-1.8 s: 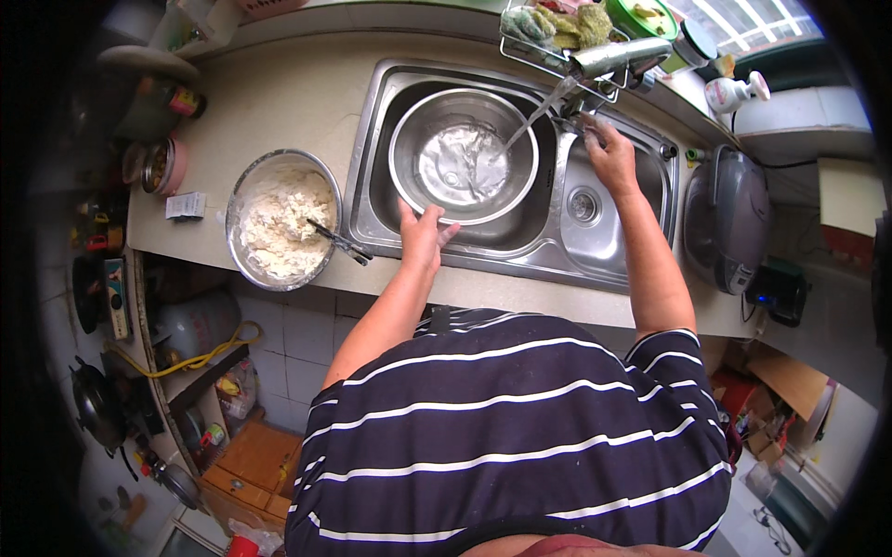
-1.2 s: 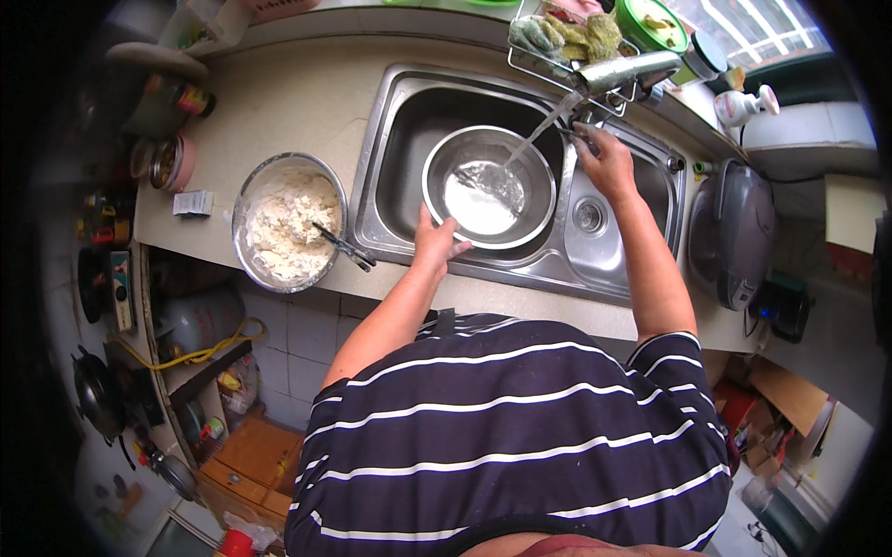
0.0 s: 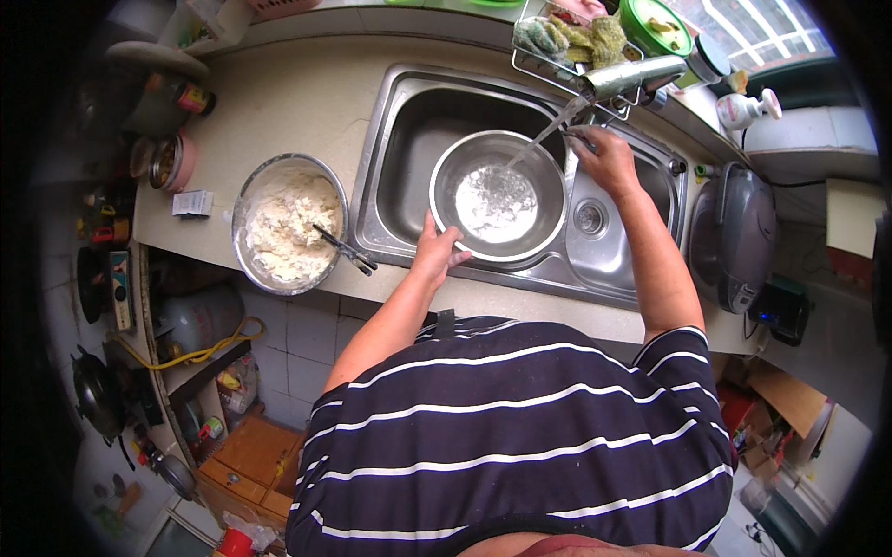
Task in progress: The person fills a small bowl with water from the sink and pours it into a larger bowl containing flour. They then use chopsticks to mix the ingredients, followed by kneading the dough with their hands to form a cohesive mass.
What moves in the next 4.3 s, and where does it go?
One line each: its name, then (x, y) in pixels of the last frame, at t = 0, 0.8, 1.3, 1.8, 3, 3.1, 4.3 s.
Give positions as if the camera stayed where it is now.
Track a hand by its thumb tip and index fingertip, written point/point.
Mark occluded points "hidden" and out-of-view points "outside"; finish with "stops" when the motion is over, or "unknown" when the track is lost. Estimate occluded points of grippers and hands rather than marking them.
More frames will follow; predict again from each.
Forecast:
steel water bowl: (498, 196) (490, 194) (447, 178) (285, 127) (252, 133) (251, 133) (240, 136)
pair of black chopsticks: (346, 249) (346, 249) (346, 249) (346, 249) (350, 239) (352, 239) (362, 231)
metal faucet handle: (574, 134) (577, 102) (585, 129) stops
left hand: (460, 231)/(446, 207) (449, 240)/(429, 210) (394, 238)/(380, 207) (246, 182)/(243, 155) (231, 183)/(227, 179) (225, 183)/(224, 179) (255, 164)/(271, 163)
right hand: (571, 142)/(572, 129) (565, 109)/(574, 105) (611, 153)/(611, 137) (475, 216)/(472, 204) (350, 231)/(350, 230) (350, 230)/(350, 230) (366, 219)/(363, 221)

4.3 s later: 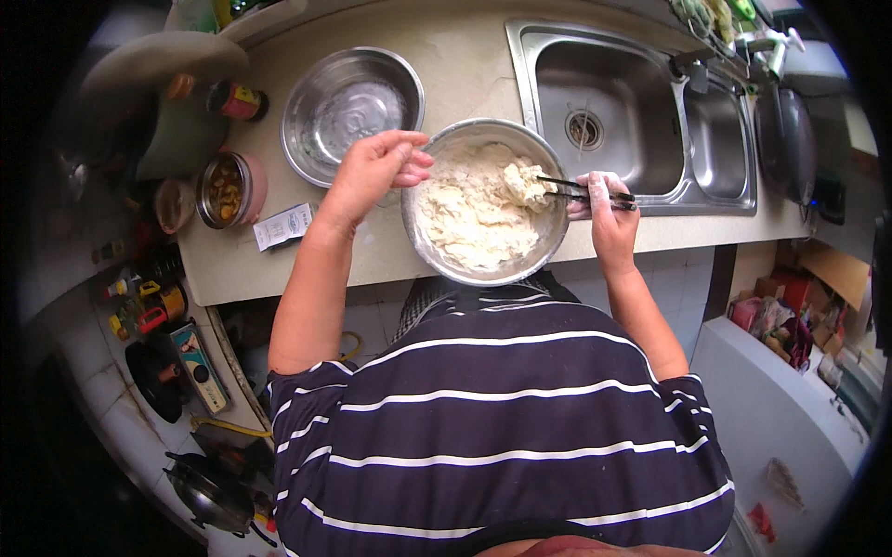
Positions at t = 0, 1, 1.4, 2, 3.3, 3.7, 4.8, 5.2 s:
steel mixing bowl of dough: (485, 202) (488, 201) (486, 200) (490, 201) (488, 192) (486, 188) (483, 177) (484, 177)
pair of black chopsticks: (585, 192) (505, 218) (553, 193) (576, 182) (578, 190) (518, 189) (539, 180) (548, 200)
left hand: (404, 145)/(419, 140) (416, 198)/(436, 167) (411, 198)/(432, 159) (409, 196)/(431, 158) (407, 176)/(418, 141) (408, 168)/(420, 134) (409, 169)/(421, 164) (414, 179)/(428, 158)
right hand: (595, 179)/(581, 182) (505, 219)/(500, 210) (536, 189)/(535, 184) (566, 180)/(560, 175) (566, 194)/(559, 186) (512, 193)/(505, 185) (533, 178)/(526, 168) (537, 202)/(529, 190)

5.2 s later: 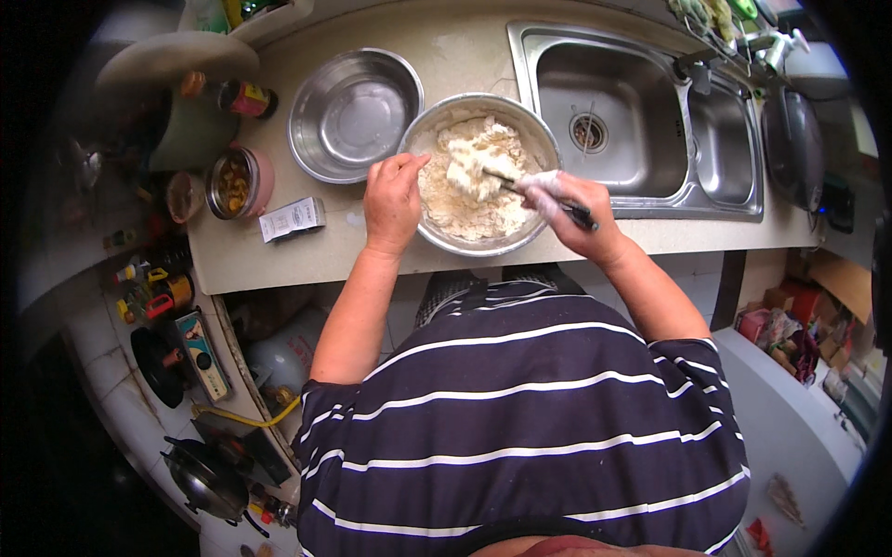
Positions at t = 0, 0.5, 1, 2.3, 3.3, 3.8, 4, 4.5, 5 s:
pair of black chopsticks: (541, 196) (515, 150) (495, 220) (561, 140) (582, 153) (587, 142) (510, 171) (551, 141) (517, 192)
left hand: (413, 176)/(426, 155) (402, 169)/(408, 142) (405, 167)/(405, 141) (406, 165)/(401, 136) (405, 160)/(403, 134) (405, 162)/(403, 135) (405, 161)/(403, 134) (408, 163)/(406, 133) (410, 159)/(413, 130)
right hand: (530, 198)/(521, 186) (500, 151)/(494, 146) (503, 217)/(480, 213) (542, 134)/(532, 133) (558, 151)/(548, 146) (561, 134)/(551, 137) (511, 166)/(502, 164) (531, 143)/(525, 136) (519, 204)/(518, 194)

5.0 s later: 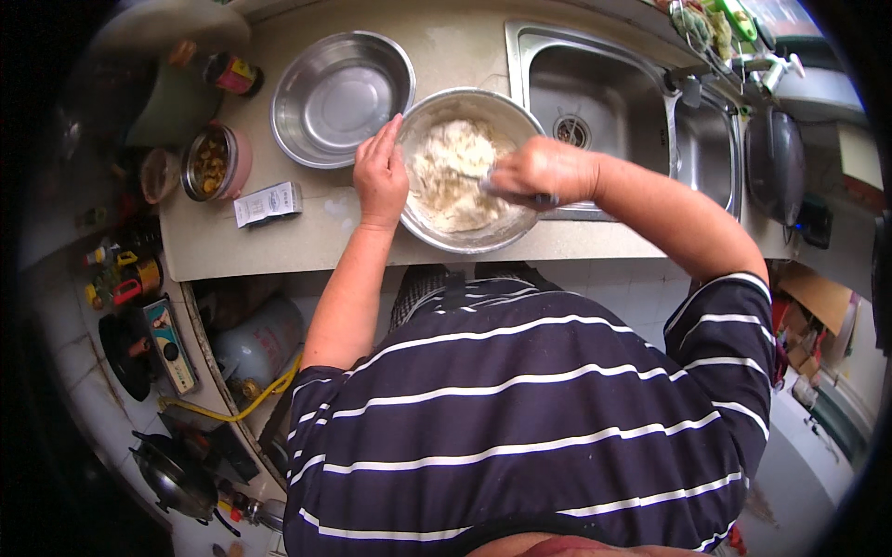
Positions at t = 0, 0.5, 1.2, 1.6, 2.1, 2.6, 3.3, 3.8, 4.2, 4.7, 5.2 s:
pair of black chopsticks: (505, 188) (505, 226) (507, 190) (538, 188) (537, 187) (528, 182) (509, 136) (492, 163) (521, 148) (483, 166) (489, 180)
left hand: (396, 148)/(401, 118) (401, 145)/(407, 116) (399, 126)/(413, 97) (340, 100)/(345, 90) (378, 146)/(390, 136) (388, 154)/(390, 126) (386, 153)/(390, 131) (385, 151)/(391, 128) (386, 153)/(394, 132) stops
right hand: (506, 200)/(505, 190) (512, 231)/(504, 223) (499, 194)/(492, 186) (530, 182)/(522, 174) (526, 179)/(518, 173) (513, 168)/(505, 162) (487, 131)/(477, 134) (480, 159)/(475, 162) (500, 145)/(492, 147) (471, 159)/(466, 164) (481, 174)/(475, 180)

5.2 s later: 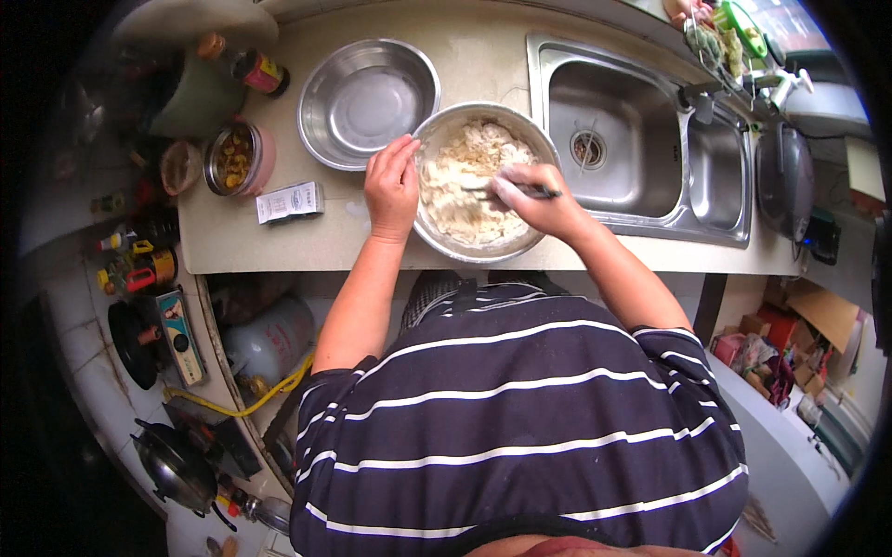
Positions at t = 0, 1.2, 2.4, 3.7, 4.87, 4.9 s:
pair of black chopsticks: (510, 189) (557, 205) (516, 210) (595, 166) (576, 189) (562, 183)
left hand: (410, 158)/(417, 142) (382, 111)/(386, 113) (404, 169)/(413, 129) (401, 171)/(407, 132) (413, 178)/(400, 151) (413, 177)/(400, 150)
right hand: (502, 183)/(496, 189) (543, 192)/(536, 193) (508, 202)/(503, 203) (564, 147)/(559, 151) (558, 185)/(556, 181) (545, 179)/(544, 174)

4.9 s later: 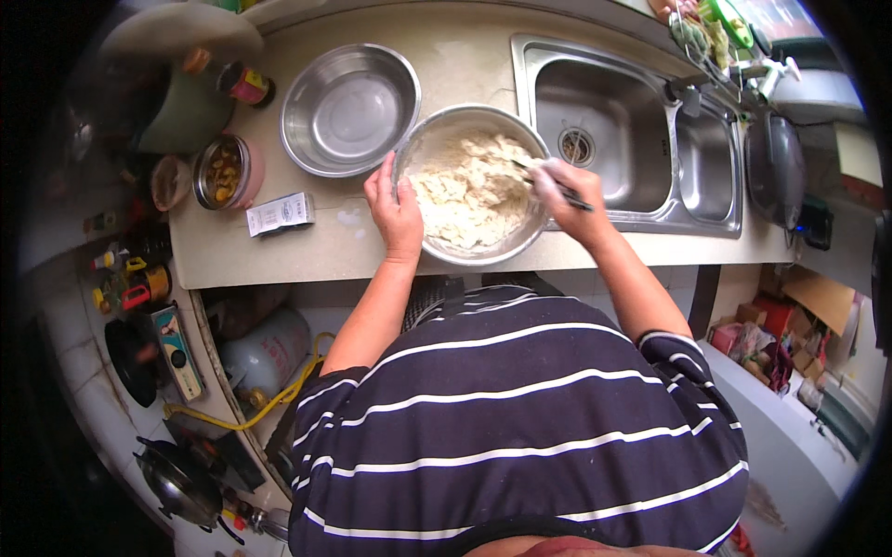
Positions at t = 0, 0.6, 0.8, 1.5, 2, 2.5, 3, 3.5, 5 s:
pair of black chopsticks: (552, 184) (548, 167) (491, 213) (497, 221) (497, 222) (496, 224) (571, 208) (576, 226) (520, 219)
left hand: (402, 183)/(388, 157) (401, 183)/(381, 157) (408, 195)/(382, 176) (373, 111)/(374, 114) (367, 104)/(370, 97) (457, 137)/(465, 125) (409, 170)/(414, 139) (405, 171)/(407, 137) (406, 172)/(403, 141)
right hand: (535, 180)/(533, 176) (526, 163)/(522, 161) (486, 208)/(482, 203) (485, 222)/(491, 217) (484, 219)/(492, 219) (483, 223)/(487, 217) (557, 195)/(549, 185) (550, 205)/(543, 196) (514, 212)/(507, 203)

